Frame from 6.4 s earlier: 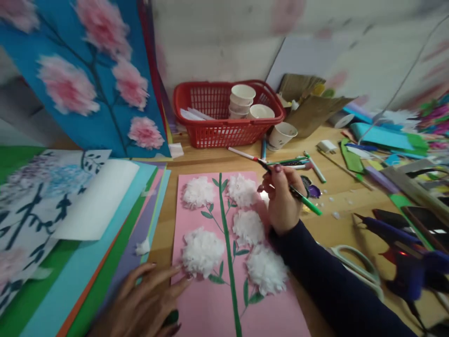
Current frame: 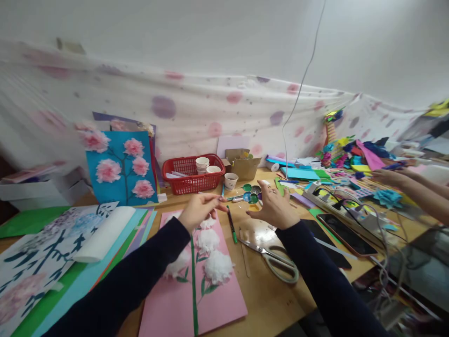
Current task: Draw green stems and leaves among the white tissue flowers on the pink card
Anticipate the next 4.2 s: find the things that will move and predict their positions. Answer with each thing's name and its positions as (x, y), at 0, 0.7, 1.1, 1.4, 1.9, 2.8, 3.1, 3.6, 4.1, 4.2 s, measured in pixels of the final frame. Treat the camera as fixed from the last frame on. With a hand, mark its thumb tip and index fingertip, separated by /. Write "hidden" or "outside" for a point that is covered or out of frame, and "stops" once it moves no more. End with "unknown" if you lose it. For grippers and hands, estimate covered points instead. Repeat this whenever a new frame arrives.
flower-shaped paint palette: (253, 196) (269, 195) (236, 221) (228, 243) (217, 262) (157, 303) (155, 297) stops
left hand: (224, 199)/(225, 203) (145, 178)/(142, 177) (141, 258)/(138, 241) outside/(147, 300) (177, 311)/(173, 279) (48, 275)/(69, 256) outside outside outside outside
right hand: (249, 210)/(259, 181) (265, 211)/(275, 175) (239, 244)/(241, 197) (232, 268)/(231, 216) (222, 292)/(216, 233) (166, 336)/(155, 270) (177, 265)/(165, 247) (192, 281)/(206, 285) (211, 260)/(204, 249) (209, 267)/(201, 263)

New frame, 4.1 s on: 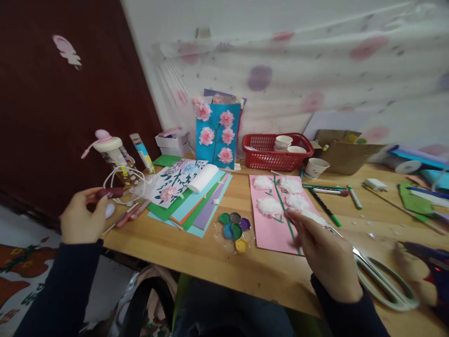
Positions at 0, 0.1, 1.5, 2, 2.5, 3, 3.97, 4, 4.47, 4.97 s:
dark red lip gloss bottle: (102, 195) (141, 199) (240, 244) (246, 257) (253, 264) (254, 267) (251, 260) (250, 260) (239, 245) (212, 220)
dark red lip gloss cap with applicator: (116, 192) (155, 198) (275, 255) (293, 268) (289, 272) (284, 271) (271, 260) (271, 260) (272, 257) (264, 231)
left hand: (113, 196)/(111, 194) (143, 206)/(143, 199) (234, 224)/(240, 259) (246, 264)/(246, 247) (251, 268)/(255, 255) (253, 268)/(257, 258) (248, 258)/(253, 251) (247, 258)/(253, 251) (235, 246)/(239, 238) (211, 219)/(212, 215)
right hand: (295, 222)/(285, 213) (296, 225)/(281, 223) (274, 265)/(278, 250) (297, 283)/(293, 262) (291, 285)/(287, 262) (288, 280)/(278, 254) (270, 248)/(262, 252) (270, 247)/(262, 253) (277, 236)/(267, 257) (264, 232)/(266, 226)

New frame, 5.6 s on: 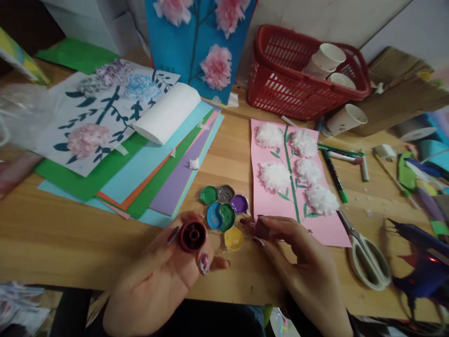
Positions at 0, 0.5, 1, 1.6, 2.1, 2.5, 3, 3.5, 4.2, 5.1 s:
dark red lip gloss bottle: (192, 236) (207, 255) (234, 289) (179, 197) (180, 198) (193, 207) (218, 233) (215, 230) (228, 238) (205, 213)
dark red lip gloss cap with applicator: (262, 227) (261, 226) (259, 226) (255, 223) (256, 223) (287, 232) (276, 252) (286, 251) (264, 242) (267, 228)
right hand: (266, 239)/(262, 224) (262, 240)/(263, 221) (261, 238)/(259, 221) (260, 233)/(256, 217) (272, 239)/(249, 224) (289, 245)/(287, 216) (270, 267)/(285, 234) (291, 247)/(285, 231) (264, 221)/(263, 242) (274, 241)/(272, 224)

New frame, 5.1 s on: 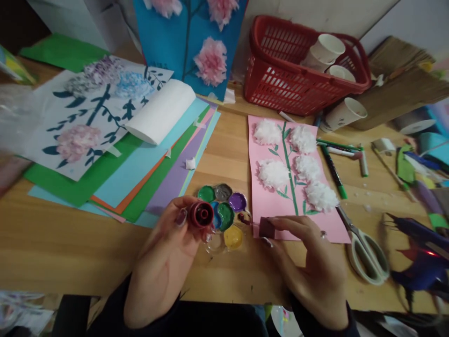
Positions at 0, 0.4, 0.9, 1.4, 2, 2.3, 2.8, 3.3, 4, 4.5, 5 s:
dark red lip gloss bottle: (201, 216) (204, 217) (207, 219) (209, 220) (230, 249) (243, 265) (238, 295) outside (7, 201) (11, 201) (11, 201)
dark red lip gloss cap with applicator: (267, 227) (256, 229) (252, 231) (255, 228) (290, 260) (285, 284) (286, 326) outside hidden hidden hidden
left hand: (192, 215)/(200, 206) (192, 214)/(202, 207) (193, 211)/(203, 207) (199, 218)/(202, 207) (219, 241)/(227, 232) (242, 272)/(241, 249) outside/(250, 291) unknown
right hand: (273, 241)/(271, 225) (265, 241)/(258, 227) (261, 237)/(256, 229) (265, 238)/(252, 229) (288, 271)/(303, 250) (293, 294)/(297, 295) outside/(279, 312) outside outside/(318, 319) unknown

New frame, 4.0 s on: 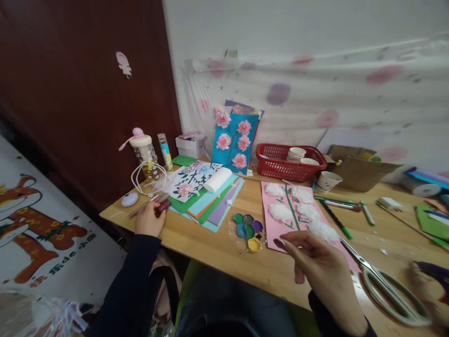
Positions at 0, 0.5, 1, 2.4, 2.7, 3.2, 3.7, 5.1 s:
slim pink lip gloss tube: (135, 213) hidden hidden (259, 278) (263, 285) (242, 261) (227, 245) (237, 246)
white-handled lip gloss wand: hidden hidden hidden (286, 255) (284, 239) (296, 213) (280, 222) (264, 212)
left hand: (163, 210)/(159, 207) (127, 206)/(130, 211) unknown
right hand: (279, 240)/(281, 241) (328, 247)/(300, 258) (312, 236)/(308, 240) (283, 257)/(277, 247) (279, 251)/(281, 258) (316, 227)/(319, 233) (293, 234)/(296, 238) (284, 233)/(280, 237)

